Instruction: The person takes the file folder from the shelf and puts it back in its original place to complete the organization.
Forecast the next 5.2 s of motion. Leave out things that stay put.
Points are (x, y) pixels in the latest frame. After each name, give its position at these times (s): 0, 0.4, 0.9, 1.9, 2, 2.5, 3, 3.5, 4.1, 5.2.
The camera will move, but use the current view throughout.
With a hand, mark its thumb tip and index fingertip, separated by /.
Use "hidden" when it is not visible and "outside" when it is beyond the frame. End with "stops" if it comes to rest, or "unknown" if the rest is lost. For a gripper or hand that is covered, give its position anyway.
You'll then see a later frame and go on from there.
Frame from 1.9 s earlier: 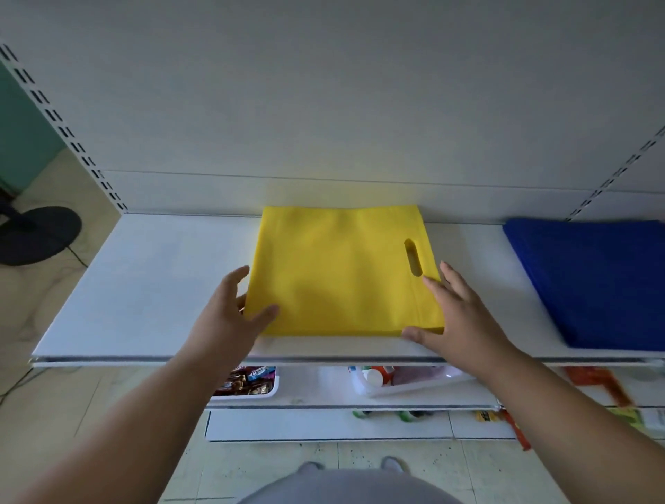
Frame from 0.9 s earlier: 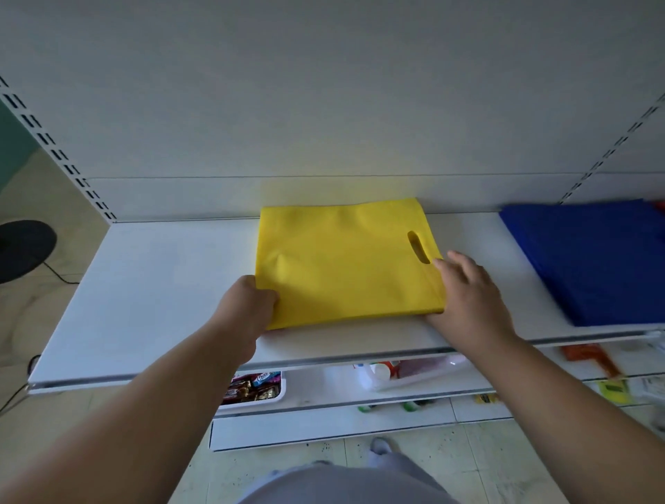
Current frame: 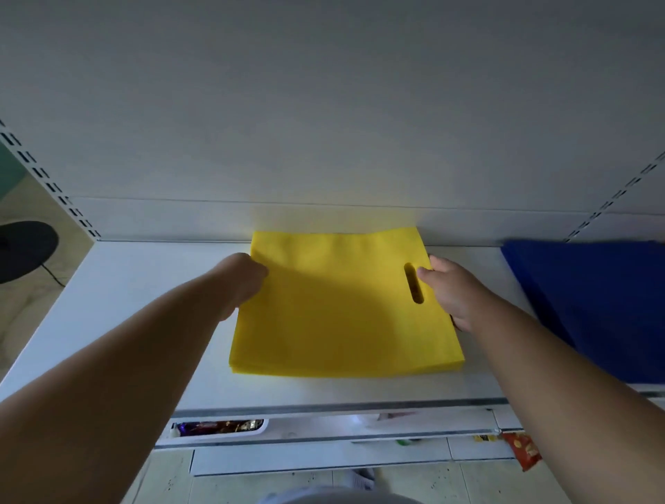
left hand: (261, 271)/(262, 279) (254, 276)/(265, 266) (251, 265)/(245, 252) (233, 317)/(229, 294) (242, 325)/(234, 298) (277, 379)/(252, 320) (263, 379)/(256, 334) (247, 380)/(250, 342) (227, 378)/(241, 327) (252, 335)/(249, 336)
right hand: (417, 267)/(416, 258) (419, 273)/(408, 267) (436, 234)/(405, 249) (457, 307)/(439, 291) (452, 319)/(437, 296) (404, 378)/(420, 304) (426, 368)/(431, 332) (427, 378)/(428, 333) (316, 377)/(327, 347) (290, 371)/(295, 341)

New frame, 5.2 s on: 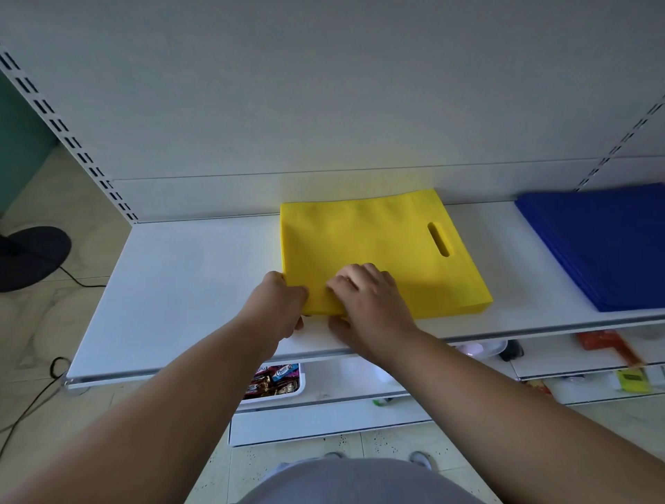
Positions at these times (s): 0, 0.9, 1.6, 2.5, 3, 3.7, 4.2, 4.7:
stack of yellow fabric bags: (373, 253) (375, 256) (375, 257) (377, 256) (374, 254) (368, 259) (361, 260) (361, 260)
left hand: (297, 291)/(294, 293) (309, 324)/(290, 274) (304, 324)/(284, 288) (287, 289)/(273, 256) (294, 252)/(270, 237) (292, 206)/(273, 196) (316, 219)/(318, 204) (317, 230)/(313, 206)
right hand: (336, 319)/(337, 294) (461, 314)/(470, 250) (460, 314)/(461, 262) (489, 251)/(467, 246) (478, 221)/(452, 220) (443, 182)/(433, 187) (360, 219)/(351, 198) (338, 234)/(340, 205)

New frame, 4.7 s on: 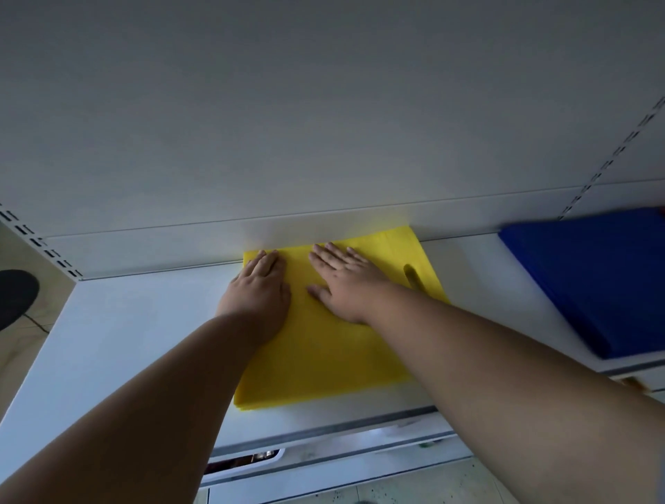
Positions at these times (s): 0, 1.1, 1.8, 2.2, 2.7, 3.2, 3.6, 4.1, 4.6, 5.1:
stack of blue fabric bags: (613, 277) (613, 277) (613, 277) (613, 277) (613, 277) (613, 277) (623, 264) (551, 271) (556, 274) (551, 276)
left hand: (286, 278)/(281, 251) (294, 292)/(285, 262) (306, 341)/(287, 293) (306, 343)/(287, 291) (498, 358)/(476, 318) (615, 321)/(571, 314) (642, 276)/(638, 279) (569, 300)/(528, 296) (587, 349)/(543, 288) (558, 342)/(540, 290)
right hand: (309, 283)/(312, 248) (315, 316)/(326, 278) (383, 333)/(411, 273) (386, 313)/(410, 257) (601, 306)/(605, 249) outside outside outside outside outside

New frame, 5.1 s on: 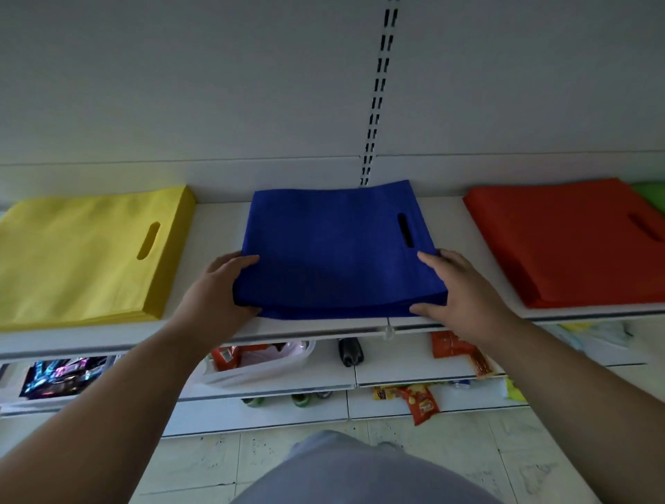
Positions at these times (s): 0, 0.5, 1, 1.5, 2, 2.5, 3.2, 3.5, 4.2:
left hand: (258, 304)/(255, 254) (264, 302)/(256, 257) (267, 310)/(256, 262) (265, 307)/(250, 262) (271, 303)/(247, 256) (267, 303)/(245, 259) (256, 264)/(252, 274) (259, 270)/(254, 275) (272, 260)/(266, 258)
right hand: (411, 305)/(421, 249) (424, 305)/(418, 258) (421, 278)/(425, 248) (403, 303)/(428, 246) (406, 283)/(429, 240) (405, 296)/(424, 255) (403, 295)/(419, 253) (404, 298)/(412, 271) (310, 310)/(318, 265)

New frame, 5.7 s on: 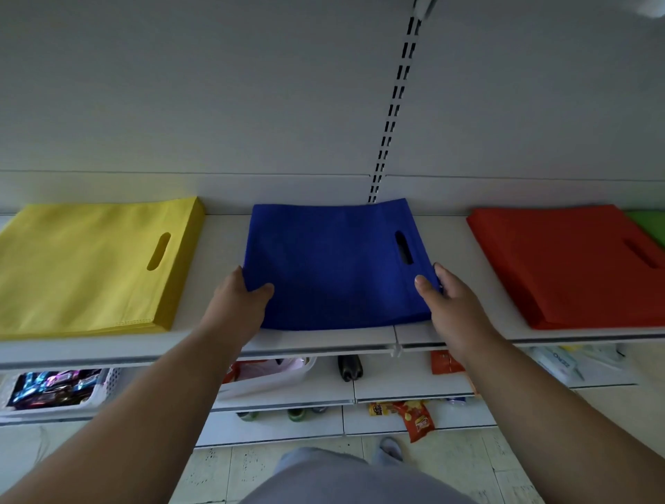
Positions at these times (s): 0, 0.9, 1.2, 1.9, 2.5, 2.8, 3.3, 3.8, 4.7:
left hand: (268, 284)/(260, 273) (275, 324)/(261, 279) (274, 327)/(261, 270) (262, 330)/(258, 272) (259, 321)/(258, 274) (263, 312)/(237, 255) (271, 313)/(256, 281) (262, 312)/(265, 275) (258, 281)/(256, 284)
right hand: (414, 271)/(428, 259) (411, 322)/(428, 257) (415, 322)/(426, 263) (422, 300)/(424, 271) (425, 308)/(426, 286) (413, 330)/(422, 263) (406, 322)/(426, 258) (409, 321)/(426, 261) (375, 326)/(384, 274)

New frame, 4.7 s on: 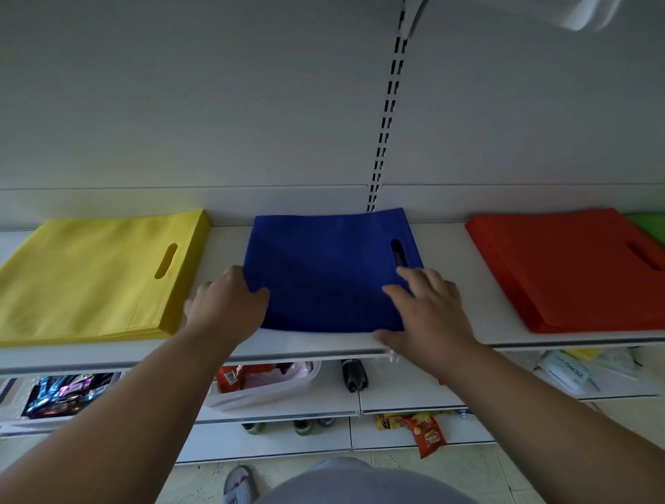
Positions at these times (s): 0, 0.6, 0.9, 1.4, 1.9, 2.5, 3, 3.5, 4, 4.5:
stack of blue fabric bags: (330, 270) (328, 272) (331, 272) (332, 270) (324, 270) (325, 267) (316, 267) stops
left hand: (259, 287)/(257, 290) (257, 300)/(249, 294) (261, 295)/(256, 298) (256, 275)/(258, 279) (245, 266)/(250, 254) (241, 255)/(244, 240) (230, 254)/(234, 241) (227, 264)/(230, 254) (227, 267)/(232, 254) (228, 282)/(232, 267)
right hand: (372, 330)/(381, 279) (396, 327)/(400, 281) (395, 332)/(406, 278) (396, 261)/(411, 268) (404, 257)/(415, 249) (422, 220)/(403, 226) (408, 219)/(388, 227) (410, 226)/(396, 232) (416, 241)/(396, 254) (406, 275)/(406, 262)

